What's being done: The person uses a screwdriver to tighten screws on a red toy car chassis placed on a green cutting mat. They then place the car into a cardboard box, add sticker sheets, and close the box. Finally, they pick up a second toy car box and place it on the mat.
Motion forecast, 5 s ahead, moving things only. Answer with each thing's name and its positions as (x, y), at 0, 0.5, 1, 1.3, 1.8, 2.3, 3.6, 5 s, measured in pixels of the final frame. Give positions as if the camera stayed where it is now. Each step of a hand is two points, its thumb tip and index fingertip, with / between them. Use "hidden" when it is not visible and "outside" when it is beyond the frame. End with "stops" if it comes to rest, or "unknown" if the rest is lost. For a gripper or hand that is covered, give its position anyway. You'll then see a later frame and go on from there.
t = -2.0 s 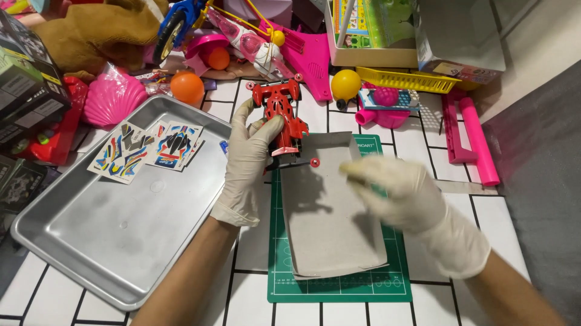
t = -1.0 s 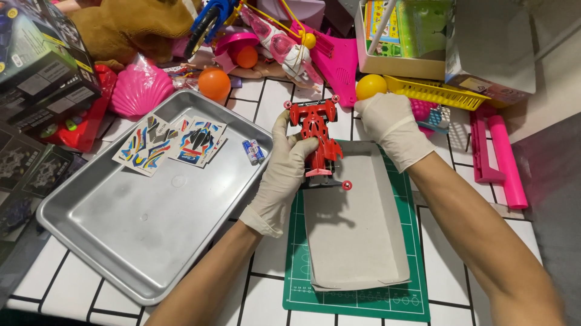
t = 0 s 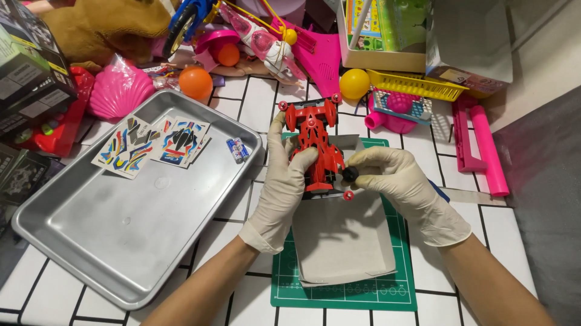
red toy car: (314, 147) (318, 150) (320, 150) (322, 151) (321, 151) (323, 153) stops
small black wheel: (350, 174) (347, 178) (347, 181) (346, 184) (344, 186) (346, 186) hidden hidden
left hand: (316, 146)/(282, 111) (320, 147)/(288, 112) (318, 153)/(287, 110) (321, 157)/(290, 113) (321, 158)/(290, 114) (324, 164)/(290, 114) (319, 158)/(293, 111) (321, 160)/(297, 111)
right hand: (351, 181)/(349, 162) (348, 186)/(347, 166) (350, 188)/(347, 170) (346, 188)/(347, 174) (345, 191)/(348, 174) (346, 185)/(349, 177) (345, 194)/(350, 180) (347, 189)/(354, 183)

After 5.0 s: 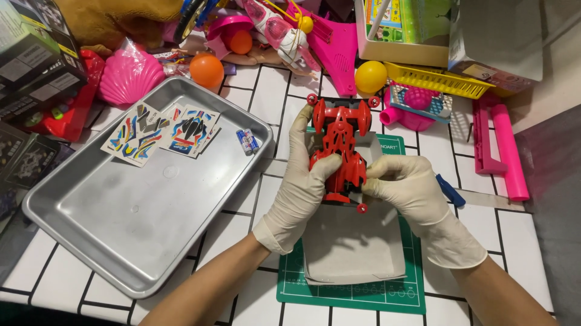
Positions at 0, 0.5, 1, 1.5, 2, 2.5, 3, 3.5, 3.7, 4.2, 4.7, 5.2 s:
red toy car: (340, 151) (338, 149) (334, 148) (340, 147) (344, 152) (341, 152) (343, 160) (335, 173) (332, 178) (328, 180) stops
left hand: (336, 156)/(312, 104) (338, 154)/(307, 101) (332, 149)/(304, 106) (340, 151)/(313, 108) (343, 152)/(319, 115) (343, 152)/(310, 113) (297, 134)/(301, 119) (300, 157)/(297, 144) (299, 159)/(299, 142) (299, 159)/(299, 142) (298, 159)/(298, 144) (299, 159)/(298, 147)
right hand: (360, 186)/(367, 181) (359, 182)/(363, 177) (357, 183)/(360, 172) (366, 183)/(363, 167) (376, 154)/(369, 135) (352, 168)/(364, 159) (353, 170)/(364, 160) (342, 182)/(349, 170) (339, 188)/(342, 173) (333, 185)/(335, 171) (330, 190)/(332, 179) (336, 187)/(336, 177)

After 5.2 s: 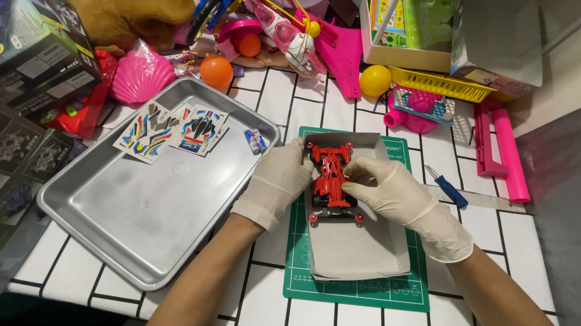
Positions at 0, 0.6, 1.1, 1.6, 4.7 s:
box lid with blue car picture: (497, 48) (497, 48) (503, 42) (501, 44) (390, 79)
left hand: (305, 158)/(304, 147) (303, 159)/(308, 146) (305, 154)/(310, 144) (303, 150)/(308, 133) (297, 102)/(277, 61)
right hand: (341, 187)/(341, 177) (465, 86)/(470, 75) (502, 89)/(500, 61) (498, 97)/(489, 67) (484, 155)/(477, 135)

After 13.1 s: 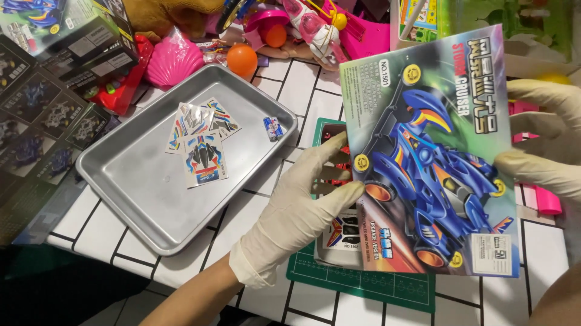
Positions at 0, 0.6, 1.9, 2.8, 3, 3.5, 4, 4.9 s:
box lid with blue car picture: (428, 152) (383, 182) (377, 186) (375, 192) (372, 191) (375, 193) (377, 191) (373, 185)
left hand: (360, 187)/(345, 134) (337, 187)/(325, 147) (343, 178)/(329, 140) (347, 210)/(324, 151) (340, 223)/(318, 159) (326, 269)/(332, 205) (323, 256)/(333, 211) (430, 246)/(439, 240)
right hand: (496, 157)/(500, 85) (436, 189)/(443, 136) (417, 180)/(417, 151) (412, 185)/(406, 137) (410, 182)/(409, 123) (407, 183)/(403, 130) (407, 184)/(394, 132) (402, 183)/(391, 133)

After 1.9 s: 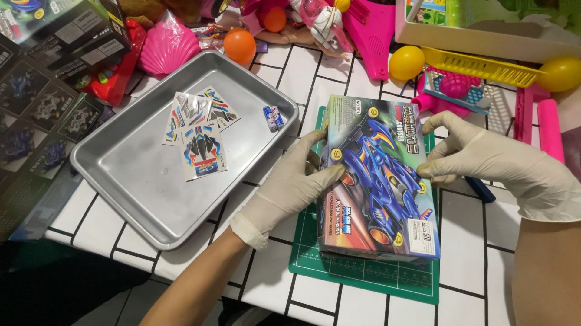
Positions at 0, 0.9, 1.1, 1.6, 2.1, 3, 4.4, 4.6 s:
box lid with blue car picture: (379, 177) (378, 182) (375, 182) (378, 184) (379, 181) (376, 175) (369, 170) (370, 169)
left hand: (344, 168)/(330, 129) (349, 201)/(325, 141) (342, 215)/(318, 149) (327, 261)/(333, 197) (324, 248)/(335, 203) (435, 238)/(445, 232) (438, 238)/(440, 235) (441, 235)/(443, 232)
right hand: (421, 170)/(421, 140) (416, 175)/(410, 125) (414, 172)/(413, 110) (411, 173)/(407, 117) (411, 174)/(398, 119) (406, 173)/(394, 120) (406, 171)/(395, 119) (405, 168)/(395, 119)

